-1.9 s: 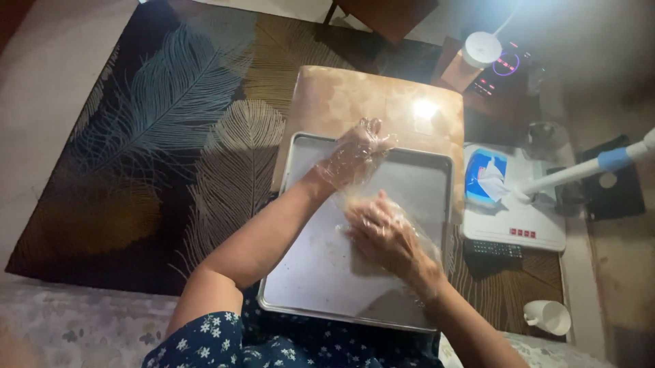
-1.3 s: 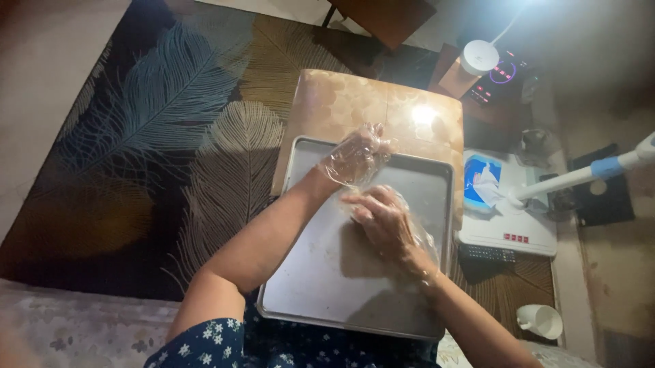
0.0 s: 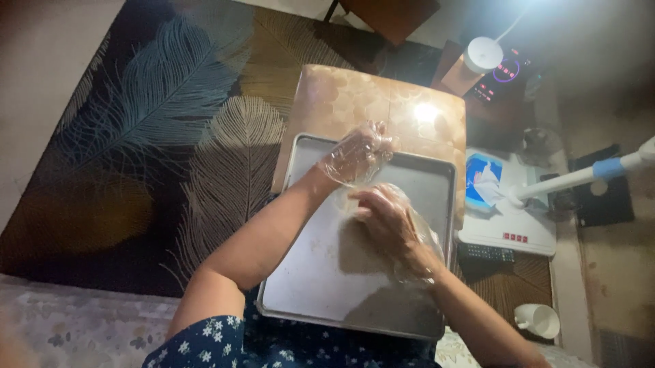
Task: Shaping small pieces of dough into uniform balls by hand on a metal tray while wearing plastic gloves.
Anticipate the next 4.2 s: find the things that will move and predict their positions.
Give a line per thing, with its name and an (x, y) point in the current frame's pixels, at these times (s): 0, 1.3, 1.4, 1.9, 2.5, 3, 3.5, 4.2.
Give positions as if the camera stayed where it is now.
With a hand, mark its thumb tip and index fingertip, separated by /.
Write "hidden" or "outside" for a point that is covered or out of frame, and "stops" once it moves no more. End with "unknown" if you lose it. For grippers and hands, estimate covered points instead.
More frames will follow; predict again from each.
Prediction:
left hand: (393, 151)/(391, 152) (399, 154)/(394, 147) (399, 154)/(395, 146) (393, 154)/(388, 144) (382, 206)/(386, 199) (382, 218)/(386, 214) (401, 228)/(382, 225) (388, 229)/(381, 222)
right hand: (356, 209)/(352, 197) (352, 239)/(356, 237) (348, 230)/(355, 234) (346, 229)/(343, 216) (360, 207)/(357, 201) (397, 191)/(388, 184) stops

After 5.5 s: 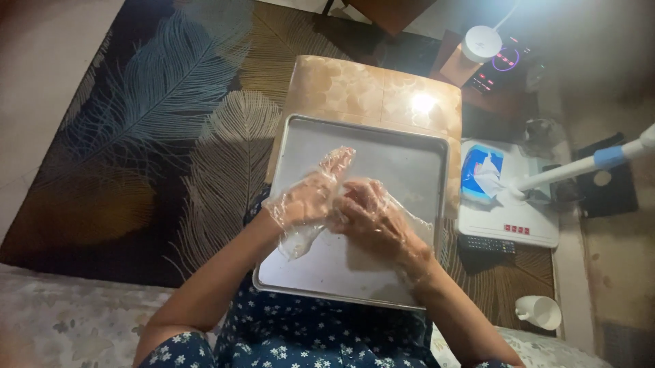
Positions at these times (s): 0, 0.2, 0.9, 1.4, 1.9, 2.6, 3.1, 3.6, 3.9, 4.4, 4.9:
left hand: (334, 217)/(344, 209) (328, 213)/(338, 205) (332, 200)/(342, 193) (330, 198)/(340, 192) (328, 195)/(339, 189) (338, 171)/(341, 162) (338, 196)/(346, 182) (325, 174)/(351, 161) (337, 185)/(351, 162) (313, 173)/(349, 167) (317, 192)/(339, 175)
right hand: (331, 225)/(328, 203) (335, 220)/(334, 210) (322, 211)/(317, 197) (358, 207)/(355, 203) (335, 199)/(348, 207) (324, 197)/(329, 201) (349, 222)/(356, 221) (325, 230)/(316, 198) (337, 232)/(324, 210) (347, 195)/(322, 175) (331, 211)/(334, 209)

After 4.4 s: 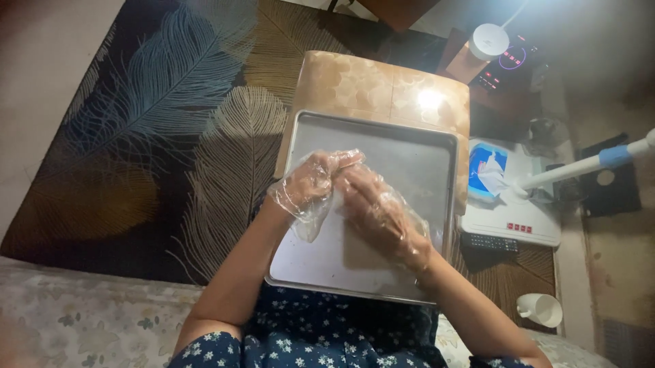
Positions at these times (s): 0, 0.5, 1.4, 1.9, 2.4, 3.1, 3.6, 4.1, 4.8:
left hand: (322, 164)/(358, 159) (325, 183)/(348, 167) (332, 177)/(352, 153) (332, 184)/(354, 162) (348, 188)/(365, 172) (380, 192)/(394, 177) (393, 201)/(376, 196) (371, 141)/(378, 137) (344, 156)/(365, 132)
right hand: (359, 186)/(335, 165) (340, 203)/(344, 201) (350, 190)/(354, 188) (345, 194)/(352, 203) (365, 201)/(360, 173) (395, 174)/(391, 154) (393, 170)/(389, 155) (374, 179)/(383, 142) (334, 185)/(342, 178)

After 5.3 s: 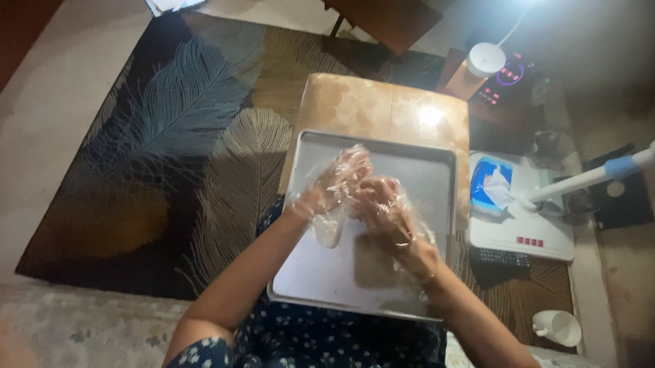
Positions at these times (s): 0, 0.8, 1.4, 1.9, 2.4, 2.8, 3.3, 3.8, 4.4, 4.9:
left hand: (346, 161)/(354, 156) (344, 162)/(359, 156) (363, 178)/(366, 160) (386, 217)/(384, 170) (391, 215)/(389, 217) (386, 214)/(387, 217) (371, 200)/(368, 208) (377, 228)/(356, 209) (384, 201)/(376, 210) (383, 206)/(379, 206)
right hand: (346, 206)/(349, 202) (352, 220)/(359, 217) (354, 217)/(350, 202) (418, 164)/(392, 160) (407, 167)/(388, 161) (397, 169)/(385, 164) (398, 168)/(386, 165) (396, 170)/(385, 166) (395, 170)/(385, 166) (392, 174)/(382, 167)

